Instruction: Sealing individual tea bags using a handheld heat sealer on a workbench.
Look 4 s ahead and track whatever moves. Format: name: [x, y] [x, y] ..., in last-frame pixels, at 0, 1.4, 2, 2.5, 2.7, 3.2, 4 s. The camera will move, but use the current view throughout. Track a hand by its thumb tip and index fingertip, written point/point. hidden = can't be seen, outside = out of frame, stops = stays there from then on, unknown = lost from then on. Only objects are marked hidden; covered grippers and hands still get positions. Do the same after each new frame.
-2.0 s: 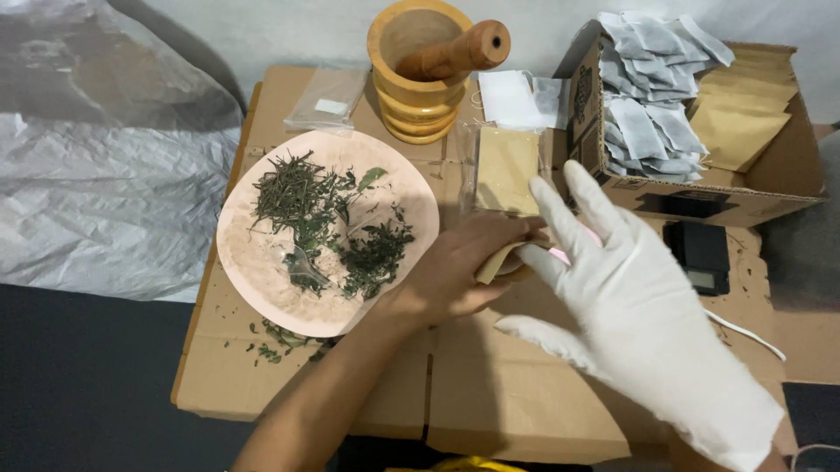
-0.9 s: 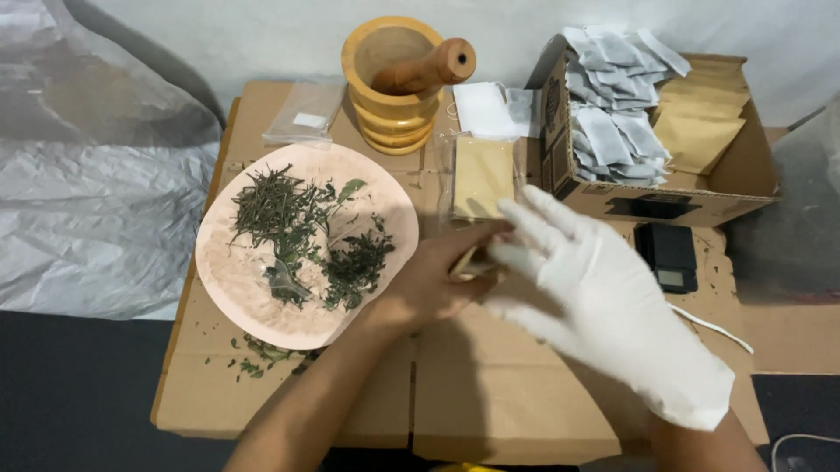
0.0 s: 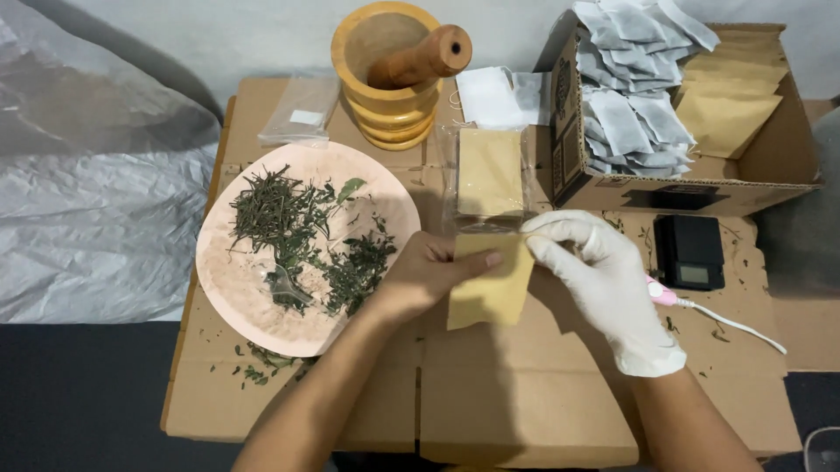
tan kraft paper pouch: [490, 283] [497, 288] [505, 297] [497, 323] [499, 325] [491, 304] [493, 284]
left hand: [497, 255]/[497, 259] [495, 251]/[495, 239] [494, 254]/[497, 232] [490, 267]/[494, 246] [479, 267]/[489, 255] [494, 257]/[498, 247] [497, 243]/[499, 223]
right hand: [527, 247]/[529, 246] [519, 257]/[525, 239] [528, 264]/[535, 239] [534, 286]/[533, 259] [538, 286]/[527, 261] [539, 283]/[531, 267] [517, 261]/[522, 250]

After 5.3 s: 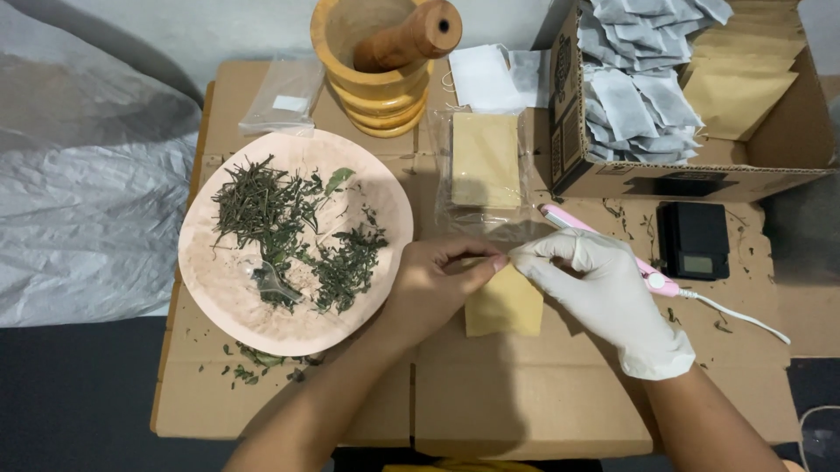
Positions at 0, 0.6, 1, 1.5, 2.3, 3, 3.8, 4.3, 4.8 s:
tan kraft paper pouch: [504, 298] [497, 307] [496, 299] [514, 292] [501, 290] [473, 304] [478, 270] stops
pink handheld heat sealer: [589, 233] [589, 233] [589, 233] [589, 233] [589, 233] [589, 233] [573, 245] [585, 235] [527, 258]
left hand: [504, 263]/[504, 251] [492, 270]/[492, 263] [492, 262]/[491, 252] [489, 254]/[490, 246] [485, 245]/[483, 237] [508, 279]/[529, 255] [462, 228]/[467, 221] [458, 225]/[462, 217] [470, 231]/[474, 221]
right hand: [518, 274]/[518, 268] [537, 270]/[539, 268] [527, 256]/[526, 241] [535, 251]/[536, 246] [530, 258]/[524, 257] [524, 284]/[525, 275] [537, 276]/[569, 216] [573, 249]/[563, 214] [519, 284]/[513, 231]

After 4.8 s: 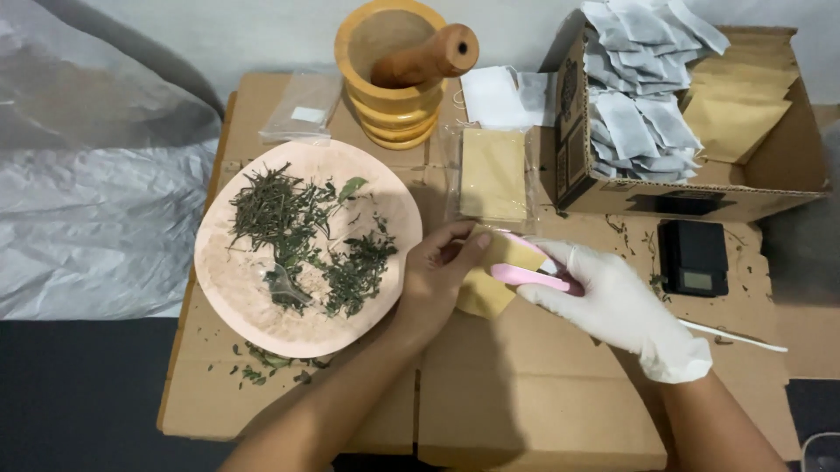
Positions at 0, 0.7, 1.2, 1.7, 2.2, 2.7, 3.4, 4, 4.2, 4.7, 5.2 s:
tan kraft paper pouch: [490, 275] [494, 276] [494, 276] [496, 275] [498, 284] [425, 269] [485, 296] [519, 199] [491, 233] [495, 214] [492, 213]
pink handheld heat sealer: [537, 266] [544, 265] [545, 267] [547, 269] [560, 287] [650, 237] [555, 294] [577, 236] [554, 261] [534, 276] [535, 271]
left hand: [483, 239]/[486, 229] [486, 242]/[489, 236] [490, 246]/[495, 238] [495, 250]/[497, 240] [507, 286]/[504, 276] [408, 227]/[401, 230] [491, 264]/[496, 254] [529, 309]/[523, 289] [526, 284]/[522, 312] [506, 285]/[514, 279] [509, 284]/[516, 300]
right hand: [529, 291]/[523, 241] [533, 285]/[535, 246] [539, 282]/[536, 253] [539, 285]/[542, 254] [550, 307]/[555, 267] [634, 257]/[628, 223] [556, 317]/[559, 289] [571, 240]/[570, 264] [555, 270]/[538, 270] [540, 287]/[527, 291] [542, 280]/[529, 283]

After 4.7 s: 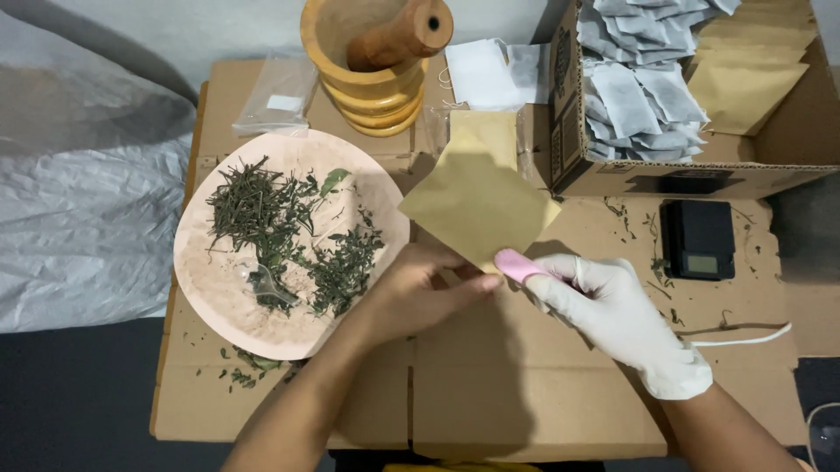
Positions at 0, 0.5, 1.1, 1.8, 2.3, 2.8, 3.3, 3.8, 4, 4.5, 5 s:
tan kraft paper pouch: [479, 205] [476, 204] [471, 205] [481, 167] [488, 156] [474, 323] [490, 351] [501, 283] [501, 272] [482, 253] [491, 283]
pink handheld heat sealer: [522, 269] [524, 263] [552, 238] [566, 223] [556, 243] [562, 263] [522, 317] [535, 263] [532, 251] [548, 240] [536, 258]
left hand: [492, 282]/[501, 273] [496, 280]/[504, 296] [490, 282]/[497, 298] [472, 248]/[486, 265] [444, 225]/[458, 228] [447, 287]/[454, 295] [484, 313]/[470, 312] [493, 255]/[486, 235] [487, 242]/[486, 222] [458, 219]/[455, 209] [492, 247]/[479, 238]
right hand: [529, 281]/[516, 285] [531, 273]/[519, 275] [563, 247]/[550, 257] [574, 237]/[562, 242] [553, 256]/[548, 237] [556, 288]/[546, 244] [514, 339]/[509, 308] [524, 277]/[522, 271] [519, 268]/[518, 275] [547, 256]/[538, 245] [523, 282]/[531, 251]

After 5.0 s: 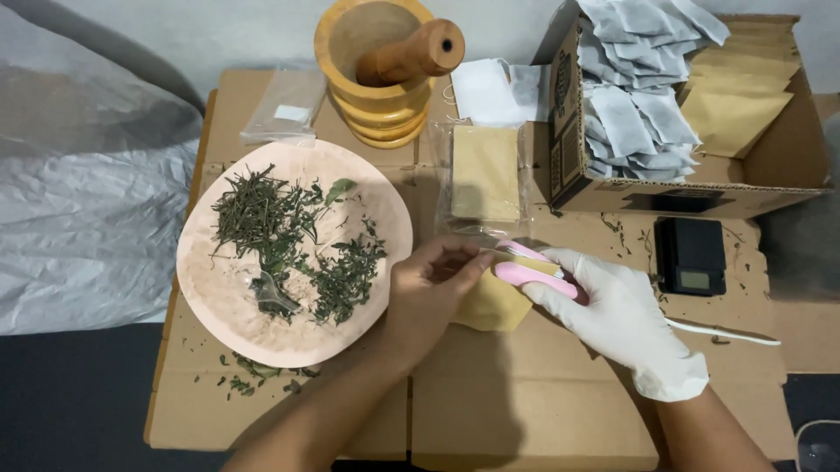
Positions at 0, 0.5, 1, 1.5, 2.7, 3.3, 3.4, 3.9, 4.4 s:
tan kraft paper pouch: [495, 294] [488, 297] [495, 291] [495, 292] [505, 292] [493, 280] [488, 275] [486, 274] [387, 229]
pink handheld heat sealer: [538, 270] [535, 272] [540, 268] [535, 269] [542, 278] [549, 280] [548, 277] [548, 280] [598, 248]
left hand: [496, 259]/[484, 250] [491, 256]/[490, 245] [488, 258]/[488, 246] [488, 266]/[487, 255] [504, 269]/[502, 247] [486, 271]/[491, 260] [475, 265]/[481, 256] [482, 261]/[485, 236] [340, 200]/[346, 196]
right hand: [525, 293]/[534, 263] [531, 303]/[539, 262] [536, 292]/[544, 262] [534, 298]/[547, 270] [540, 300]/[549, 275] [536, 301]/[514, 266] [541, 296]/[532, 264] [537, 296]/[521, 261] [592, 262]/[593, 227]

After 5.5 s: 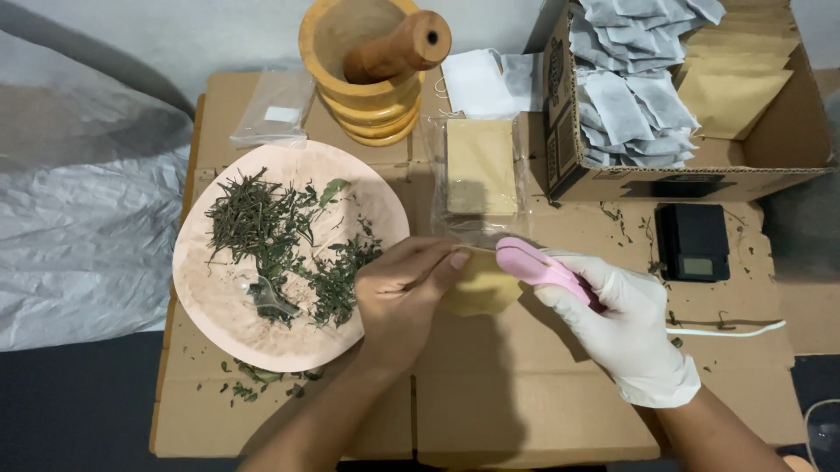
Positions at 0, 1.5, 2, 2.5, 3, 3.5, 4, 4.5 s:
tan kraft paper pouch: [480, 281] [461, 270] [454, 265] [454, 269] [462, 280] [477, 298] [484, 223] [480, 219]
pink handheld heat sealer: [545, 270] [530, 281] [519, 280] [521, 281] [518, 284] [526, 286] [561, 230] [560, 234]
left hand: [470, 251]/[468, 244] [452, 256]/[450, 243] [450, 254]/[454, 232] [439, 247]/[460, 232] [459, 260]/[479, 250] [476, 285]/[488, 274] [441, 259]/[424, 246] [490, 271]/[441, 217]
right hand: [537, 290]/[551, 267] [522, 303]/[504, 267] [520, 299]/[513, 259] [523, 300]/[514, 262] [520, 302]/[516, 268] [519, 304]/[530, 285] [572, 251]/[553, 254] [569, 248]/[557, 267]

